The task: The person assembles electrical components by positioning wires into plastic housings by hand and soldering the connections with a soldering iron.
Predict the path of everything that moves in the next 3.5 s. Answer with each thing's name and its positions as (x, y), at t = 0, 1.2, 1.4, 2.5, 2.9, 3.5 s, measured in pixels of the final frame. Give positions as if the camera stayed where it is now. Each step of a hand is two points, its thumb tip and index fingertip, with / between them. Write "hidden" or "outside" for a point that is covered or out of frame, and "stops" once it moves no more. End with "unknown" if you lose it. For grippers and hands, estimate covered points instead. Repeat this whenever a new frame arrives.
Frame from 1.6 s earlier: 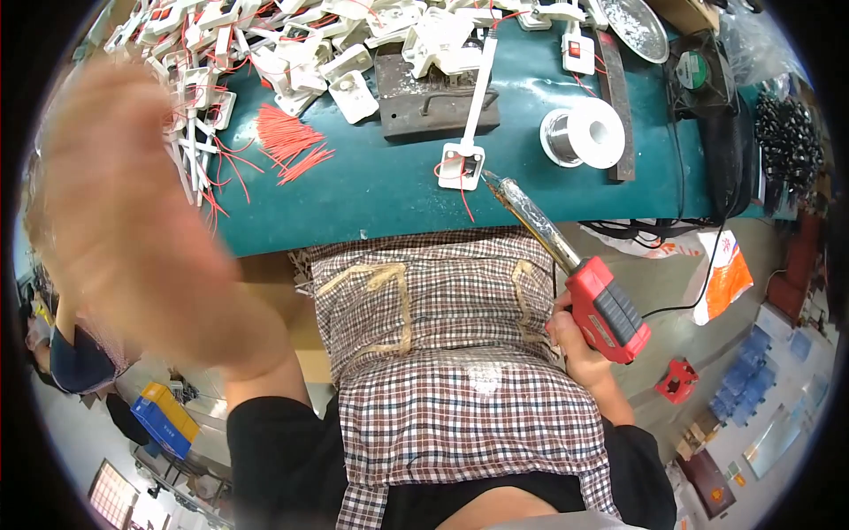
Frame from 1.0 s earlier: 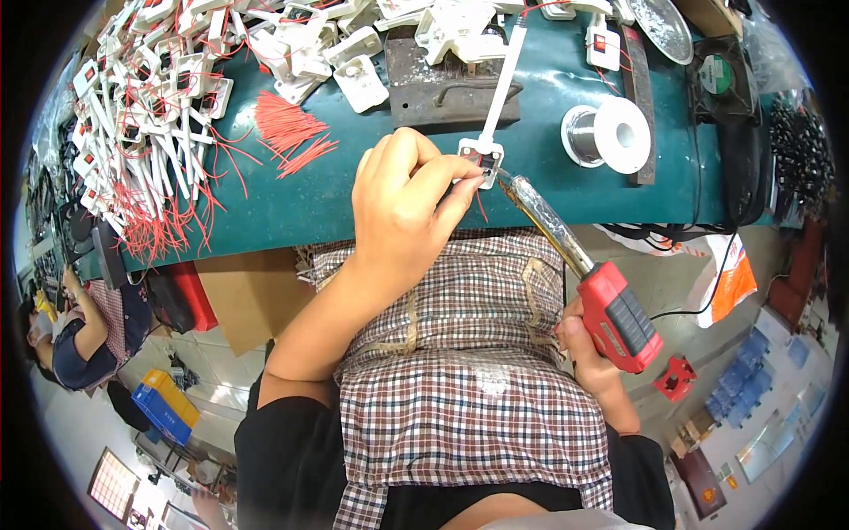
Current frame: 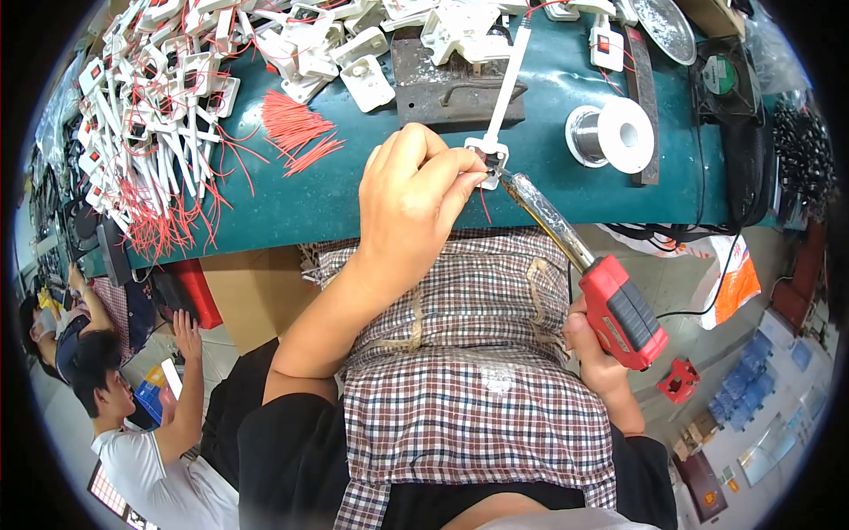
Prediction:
red soldering gun: (601, 277) (619, 288) (608, 288) (597, 280) stops
short red wire: hidden (348, 138) (467, 176) (480, 169) stops
left hand: (468, 177)/(471, 164) (349, 151)/(336, 153) (456, 193)/(453, 187) (469, 185)/(467, 180) stops
right hand: (561, 321)/(568, 304) (578, 324)/(579, 321) (571, 324)/(574, 310) (556, 325)/(564, 311) stops

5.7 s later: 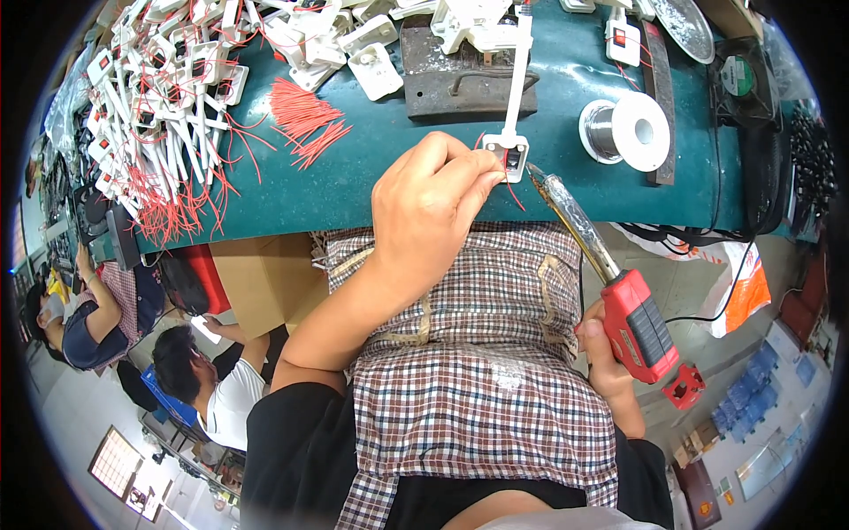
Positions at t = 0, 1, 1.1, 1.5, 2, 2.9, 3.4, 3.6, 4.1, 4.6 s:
red soldering gun: (624, 290) (634, 290) (632, 290) (618, 283) (611, 279) (618, 281) (609, 265) (624, 257) (654, 256) (704, 261)
white switch housing with stem: (508, 138) (507, 139) (507, 139) (508, 136) (508, 137) (506, 136) (497, 146) (498, 142) (501, 137) (485, 97)
left hand: (490, 176)/(490, 165) (479, 167)/(477, 161) (482, 164)/(482, 160) (493, 170)/(497, 162) (495, 173)/(497, 166) (493, 172)/(496, 166) (486, 184)/(486, 178) (489, 177)/(487, 171) (491, 162)/(477, 153) (464, 86)/(466, 87)
right hand: (575, 327)/(583, 314) (592, 320)/(594, 324) (591, 320)/(593, 324) (576, 321)/(585, 306) (568, 321)/(577, 311) (575, 320)/(581, 305) (570, 299)/(577, 289) (583, 292)/(583, 282) (611, 283)/(612, 279) (662, 281)/(662, 264)

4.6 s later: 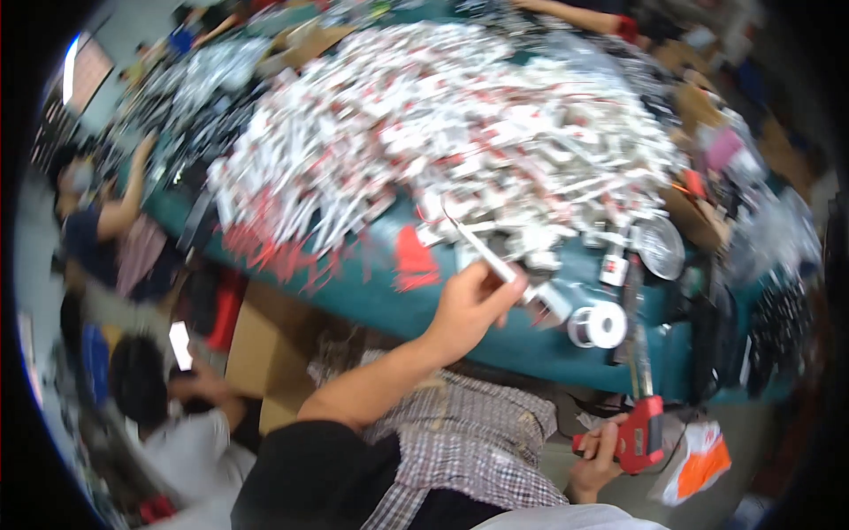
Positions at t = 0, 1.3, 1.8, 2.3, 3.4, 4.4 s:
red soldering gun: (645, 409) (642, 404) (640, 399) (646, 405) (636, 417) (623, 425)
white switch housing with stem: hidden (467, 148) (466, 153) (520, 185) (520, 324) (521, 323)
left hand: (519, 282)/(517, 282) (435, 135)/(419, 123) (445, 138)/(432, 138) (535, 170)/(526, 171) (502, 343)/(517, 336) (521, 343)/(525, 339)
right hand: (610, 426)/(612, 415) (607, 421)/(602, 420) (602, 418)/(606, 409) (607, 424)/(610, 415) (594, 435)/(596, 426) (583, 441)/(585, 434)

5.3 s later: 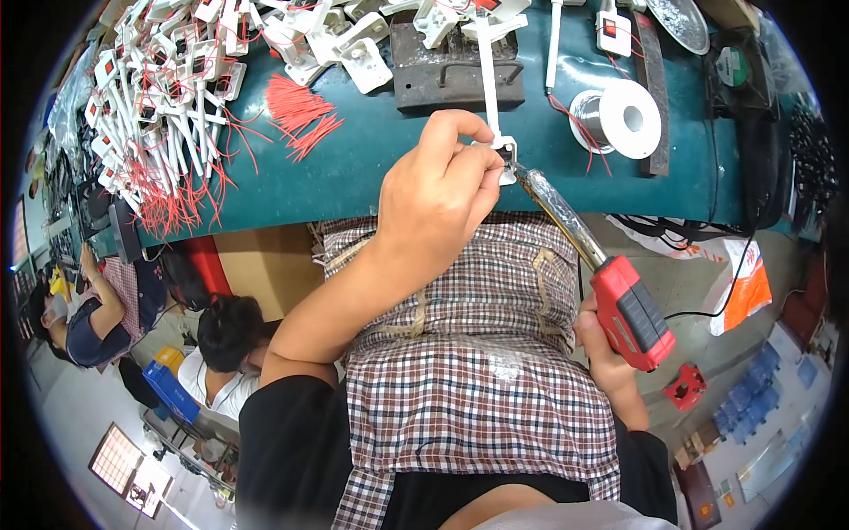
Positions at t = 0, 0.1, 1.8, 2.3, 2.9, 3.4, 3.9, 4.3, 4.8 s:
red soldering gun: (612, 276) (611, 276) (629, 285) (645, 283) (652, 275) (658, 271) (651, 281) (630, 289) (626, 285)
short red wire: hidden hidden hidden hidden (328, 120) (348, 105) (484, 161) (499, 170) (506, 166)
right hand: (571, 320)/(579, 303) (571, 318)/(580, 303) (581, 320)/(586, 310) (598, 312)/(603, 311) (607, 308)/(607, 308) (614, 300)/(613, 301) (602, 314)/(604, 298) (588, 322)/(594, 306) (579, 325)/(587, 311)

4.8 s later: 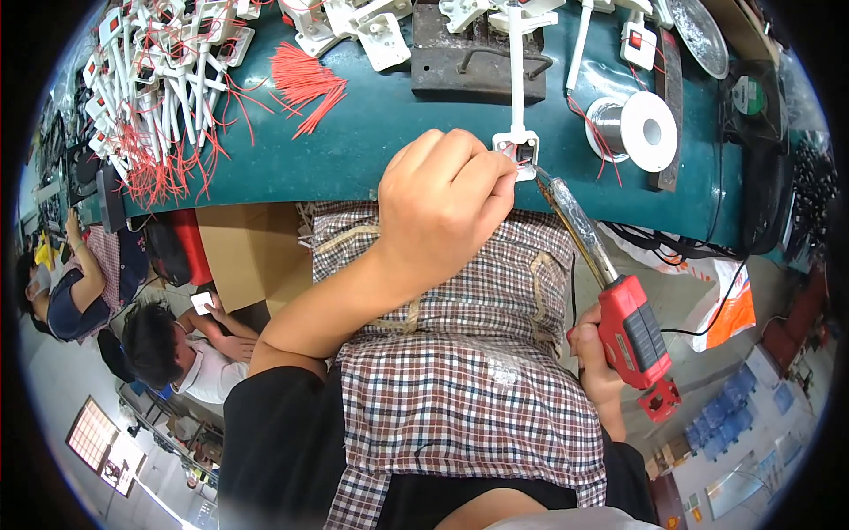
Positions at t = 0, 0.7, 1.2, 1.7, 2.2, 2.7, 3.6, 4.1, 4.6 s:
red soldering gun: (621, 295) (622, 293) (619, 292) (623, 291) (641, 298) (649, 298) (691, 295) (689, 288) (683, 291)
white switch housing with stem: (517, 134) (520, 133) (520, 134) (521, 133) (521, 133) (522, 132) (551, 113) hidden hidden
left hand: (502, 176)/(499, 173) (501, 175)/(504, 171) (505, 177)/(502, 174) (509, 180)/(503, 171) (508, 179)/(504, 172) (510, 178)/(503, 173) (546, 125)/(522, 117) (135, 56)/(156, 26) outside
right hand: (570, 331)/(579, 318) (571, 328)/(578, 314) (572, 326)/(579, 314) (579, 324)/(583, 322) (589, 327)/(595, 321) (597, 324)/(603, 315) (639, 311)/(637, 303) (638, 308)/(637, 300) (633, 311)/(637, 295)

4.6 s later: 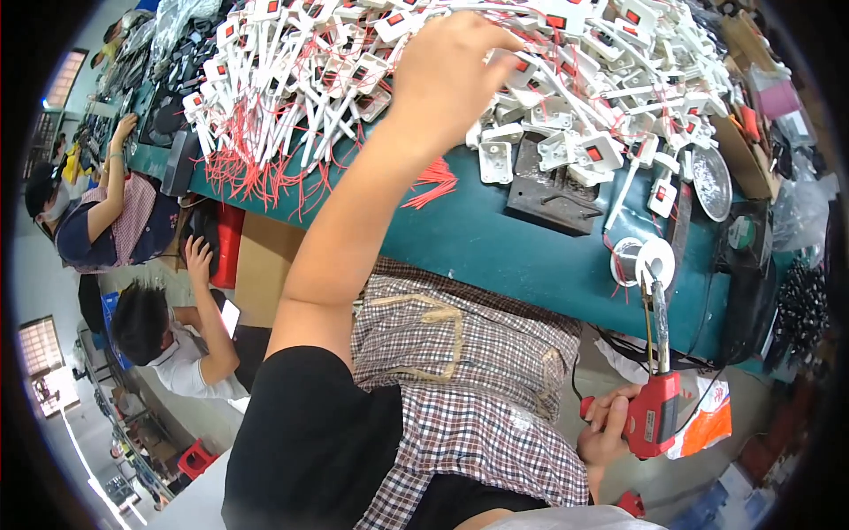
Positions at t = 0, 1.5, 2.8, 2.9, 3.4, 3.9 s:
red soldering gun: (662, 384) (663, 393) (609, 385) (605, 382) stops
white switch housing with stem: (531, 69) (559, 249) stops
left hand: (508, 66)/(504, 49) (541, 286)/(546, 275) (547, 270)/(548, 265) stops
right hand: (620, 398)/(625, 387) (619, 405)/(620, 395) (564, 409)/(575, 394) stops

